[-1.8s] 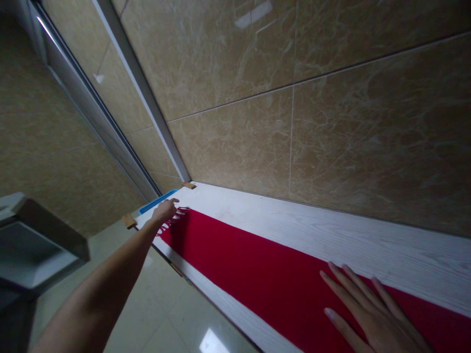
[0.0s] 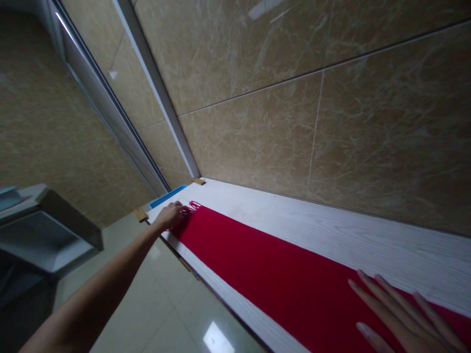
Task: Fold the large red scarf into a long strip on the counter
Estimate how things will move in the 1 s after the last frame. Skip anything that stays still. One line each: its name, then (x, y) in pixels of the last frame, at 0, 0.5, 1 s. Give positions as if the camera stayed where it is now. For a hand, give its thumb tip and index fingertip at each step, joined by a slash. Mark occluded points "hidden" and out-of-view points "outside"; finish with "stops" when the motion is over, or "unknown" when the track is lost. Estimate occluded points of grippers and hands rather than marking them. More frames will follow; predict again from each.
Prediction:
left hand: (176, 215)/(186, 211) (165, 220)/(171, 213) (161, 230)/(170, 225)

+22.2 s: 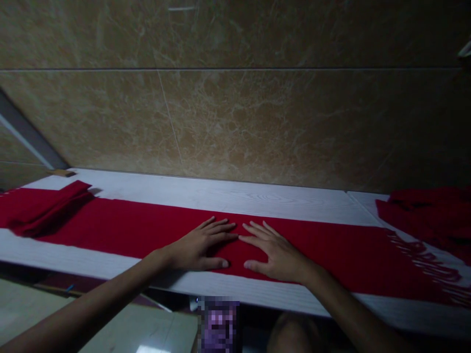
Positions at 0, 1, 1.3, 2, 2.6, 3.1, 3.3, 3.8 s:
large red fringed scarf: (213, 242) (213, 238) (220, 235) (187, 236) (187, 236) (209, 235) (213, 235) (214, 234)
left hand: (227, 266)/(239, 238) (232, 275)/(233, 274) (233, 272)/(234, 273) (231, 276)/(234, 271) (229, 268)/(231, 271) (230, 282)/(234, 272) (229, 277)/(234, 274) (231, 274)/(233, 274)
right hand: (242, 269)/(237, 237) (238, 281)/(239, 275) (240, 276)/(242, 276) (248, 259)/(255, 271) (247, 259)/(251, 267) (248, 280)/(249, 276) (246, 280)/(247, 276) (249, 272)/(249, 278)

